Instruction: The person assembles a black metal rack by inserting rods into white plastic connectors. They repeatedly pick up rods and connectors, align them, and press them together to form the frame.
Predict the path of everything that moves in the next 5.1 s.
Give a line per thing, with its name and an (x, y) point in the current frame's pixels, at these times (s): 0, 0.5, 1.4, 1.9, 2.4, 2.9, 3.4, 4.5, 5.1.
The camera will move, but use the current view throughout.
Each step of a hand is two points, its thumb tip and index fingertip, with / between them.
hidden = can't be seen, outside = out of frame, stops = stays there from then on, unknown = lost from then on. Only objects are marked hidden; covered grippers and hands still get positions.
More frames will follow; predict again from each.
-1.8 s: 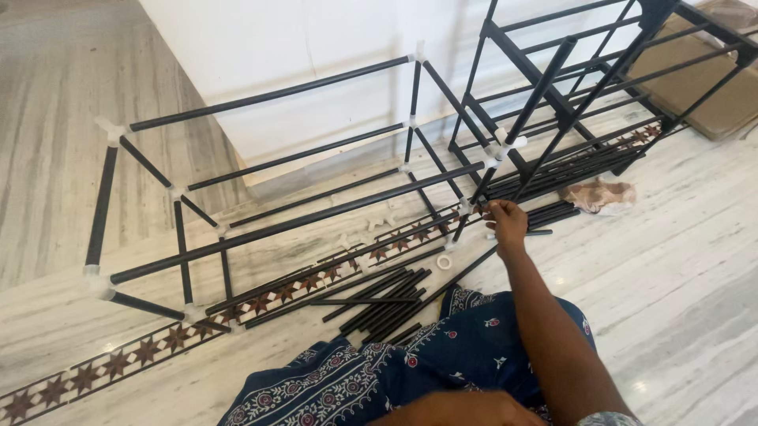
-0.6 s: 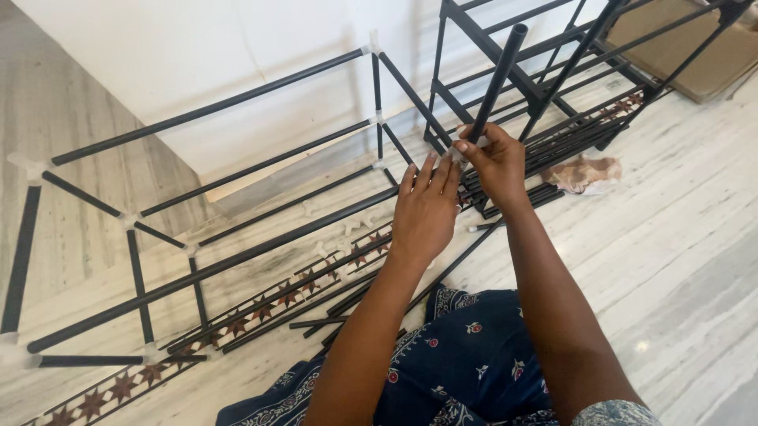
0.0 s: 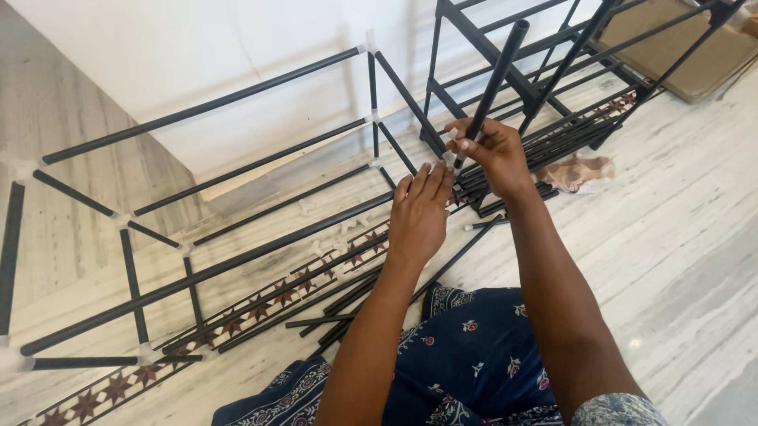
short black rod: (496, 80) (489, 122) (410, 266) (438, 251) (382, 301) (376, 293) (377, 282) hidden hidden
white plastic connector: (459, 143) (449, 197) (383, 309) (336, 290) hidden hidden hidden hidden hidden
left hand: (445, 208)/(448, 169) (426, 216)/(426, 186) (406, 306)/(389, 311) (340, 288)/(342, 301) (309, 280)/(298, 268) (376, 316)/(353, 301) (357, 308)/(359, 303) (350, 316)/(342, 293) (366, 297)/(356, 286)
right hand: (459, 140)/(459, 135) (457, 199)/(454, 197) (384, 261)/(390, 288) (410, 262)/(415, 268) (394, 302)/(391, 296) (392, 306)/(392, 302) (380, 315)/(391, 304) (398, 265)/(394, 260) (389, 257)/(387, 254)

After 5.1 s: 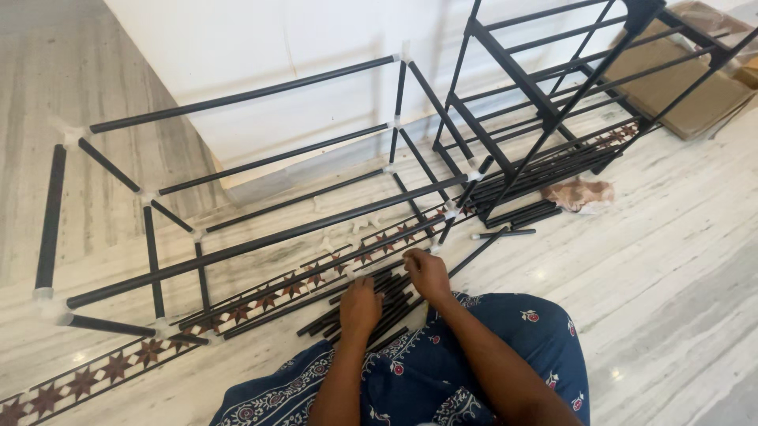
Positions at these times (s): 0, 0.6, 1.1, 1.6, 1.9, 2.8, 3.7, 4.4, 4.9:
black rod rack frame with white connectors: (275, 198) (284, 194) (295, 190) (294, 193) (295, 189) (298, 184) (298, 190) (293, 199) (280, 210)
long black rod: (269, 240) (269, 240) (271, 247) (277, 247) (285, 239) (303, 230) (309, 220) (303, 236) (303, 236)
white plastic connector: (52, 308) (52, 308) (52, 308) (52, 308) (52, 308) (52, 308) (52, 308) (52, 308) (95, 326)
white plastic connector: (474, 173) (474, 173) (489, 182) hidden hidden (510, 170) (525, 144) (501, 149) (501, 149)
short black rod: (474, 182) (477, 182) (486, 188) (494, 187) (497, 183) (506, 180) (487, 189) (488, 187) (460, 207)
left hand: (381, 295)/(372, 284) (439, 266)/(434, 255) (490, 187)/(485, 162) (497, 180)/(489, 170) (496, 178)/(484, 173) (491, 187)/(487, 164) (471, 175)/(467, 162) (282, 250)/(246, 233) (96, 336)/(102, 319)
right hand: (407, 258)/(405, 255) (458, 208)/(459, 194) (459, 214)/(457, 209) (456, 220)/(461, 209) (456, 219)/(461, 206) (455, 220)/(456, 206) (451, 220)/(451, 218) (465, 212)/(472, 205) (362, 275)/(363, 265)

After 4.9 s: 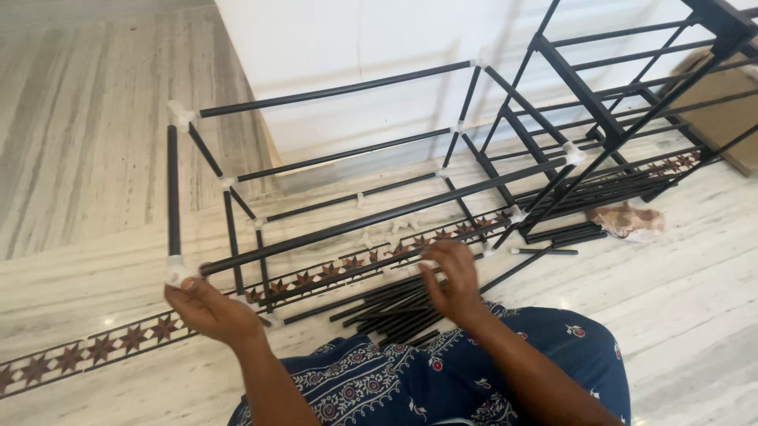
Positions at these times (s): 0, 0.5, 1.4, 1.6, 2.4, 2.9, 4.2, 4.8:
black rod rack frame with white connectors: (346, 192) (367, 187) (370, 187) (377, 187) (363, 181) stops
long black rod: (385, 215) (430, 206) (437, 207) (446, 169) (492, 237) (494, 216) stops
short black rod: (173, 189) (228, 191) (242, 187) (183, 64) (280, 209) (356, 229) (451, 297) (465, 279)
white plastic connector: (181, 273) (253, 278) (252, 267) (210, 188) (316, 344) (399, 282) hidden hidden
left hand: (185, 281)/(186, 269) (210, 286)/(266, 270) (240, 294)/(266, 273) (252, 302)/(275, 272) (302, 282)/(290, 248) (342, 278)/(346, 251) (403, 308)/(395, 294) (370, 282)/(368, 283)
right hand: (418, 260)/(421, 251) (250, 301)/(238, 267) (216, 284)/(229, 266) (212, 214)/(215, 210) (319, 359)/(308, 351) (407, 297)/(389, 285) (425, 302)/(423, 295) (438, 284)/(439, 281)

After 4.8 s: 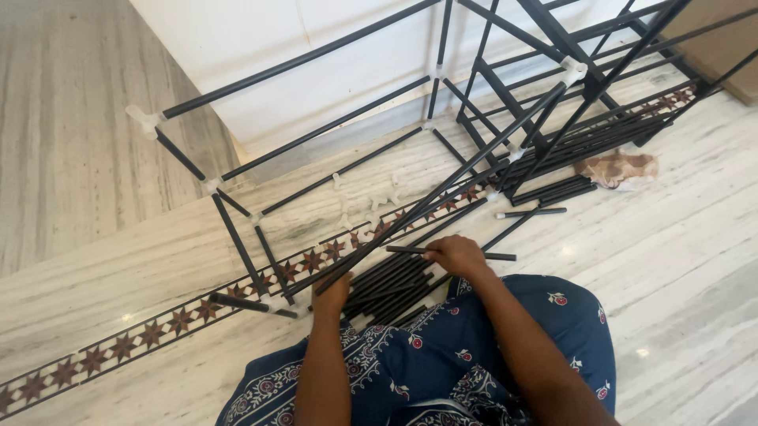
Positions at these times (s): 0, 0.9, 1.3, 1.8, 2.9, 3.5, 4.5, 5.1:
long black rod: (442, 187) (442, 187) (442, 187) (442, 187) (473, 230) (475, 235) (490, 218) (483, 261)
short black rod: (451, 253) (405, 293) hidden hidden hidden hidden hidden hidden
short black rod: (510, 28) (510, 28) (510, 28) (510, 28) (524, 46) (516, 60) (522, 80) (558, 84)
white plastic connector: (573, 71) (573, 71) (573, 71) (573, 71) (590, 93) (576, 119) (572, 147) (624, 185)
short black rod: (544, 116) (544, 116) (544, 116) (548, 111) (553, 140) (548, 150) hidden hidden
left hand: (354, 268)/(352, 269) (373, 265)/(355, 246) (428, 288)/(415, 261) (425, 274)/(418, 258) (380, 249)/(376, 239) (382, 244)/(374, 241) (485, 228)/(480, 217) (500, 264)/(499, 246)
right hand: (423, 262)/(425, 258) (391, 301)/(385, 292) (516, 149)/(526, 146) (533, 97)/(536, 96) (568, 78)/(563, 73) (558, 105)/(558, 96) (566, 115)/(581, 136) (551, 78)/(562, 42)

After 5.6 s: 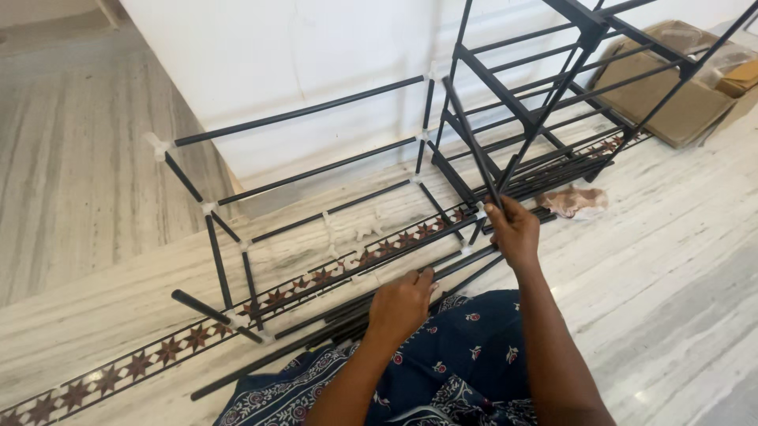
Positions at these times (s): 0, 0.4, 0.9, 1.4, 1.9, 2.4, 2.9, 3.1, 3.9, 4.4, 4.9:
long black rod: (355, 319) (373, 316) hidden hidden hidden hidden hidden hidden hidden hidden hidden
short black rod: (473, 143) (497, 162) (451, 218) (447, 232) (481, 242) (428, 304) (410, 311) (407, 311) hidden hidden hidden
white plastic connector: (477, 243) (438, 262) (401, 279) (395, 289) (340, 295) hidden hidden hidden hidden hidden hidden
left hand: (435, 286)/(430, 271) (419, 302)/(417, 294) (401, 283)/(402, 274) (411, 287)/(405, 280) (349, 286)/(343, 287) (336, 297)/(328, 283) (342, 302)/(330, 283) (344, 299)/(341, 289) (376, 333)/(377, 325) (401, 288)/(399, 287) (462, 264)/(465, 231)
right hand: (490, 208)/(491, 200) (503, 217)/(501, 211) (418, 255)/(413, 253) (409, 273)/(410, 272) (425, 282)/(423, 278) (435, 310)/(425, 305) (418, 312)/(418, 313) (414, 312)/(403, 306) (413, 296)/(415, 293) (482, 219)/(488, 213) (488, 200)/(493, 200)

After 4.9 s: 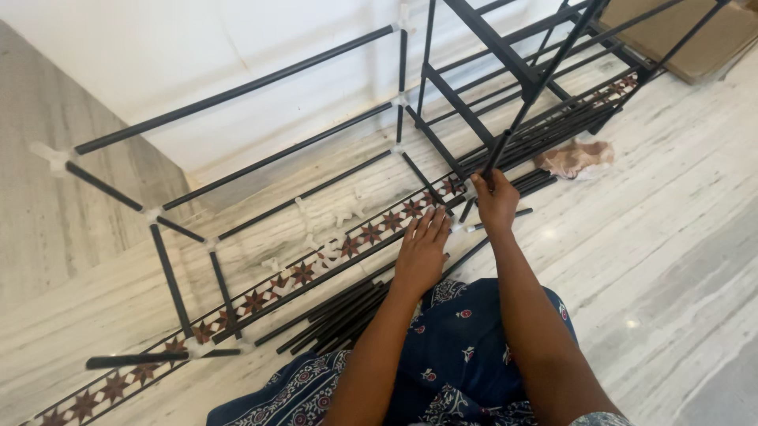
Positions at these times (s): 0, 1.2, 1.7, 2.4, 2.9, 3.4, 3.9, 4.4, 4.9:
black rod rack frame with white connectors: (288, 193) (280, 194) (277, 193) (279, 196) (285, 197) (287, 193) (291, 190) (296, 191) (271, 198)
short black rod: (494, 159) (494, 173) (497, 172) (526, 173) (403, 281) hidden hidden hidden hidden
left hand: (446, 256)/(448, 217) (455, 218)/(467, 193) (455, 215)/(467, 194) (456, 221)/(468, 199) (376, 264)/(366, 236) (335, 283)/(324, 260) (330, 279)/(324, 268) (330, 276)/(326, 261) (411, 250)/(405, 225)
right hand: (474, 177)/(480, 176) (512, 172)/(483, 179) (522, 160)/(489, 189) (552, 165)/(507, 192) (404, 286)/(393, 285) (402, 240)/(404, 236) (467, 212)/(470, 199) (472, 206)/(490, 178) (439, 220)/(441, 215)

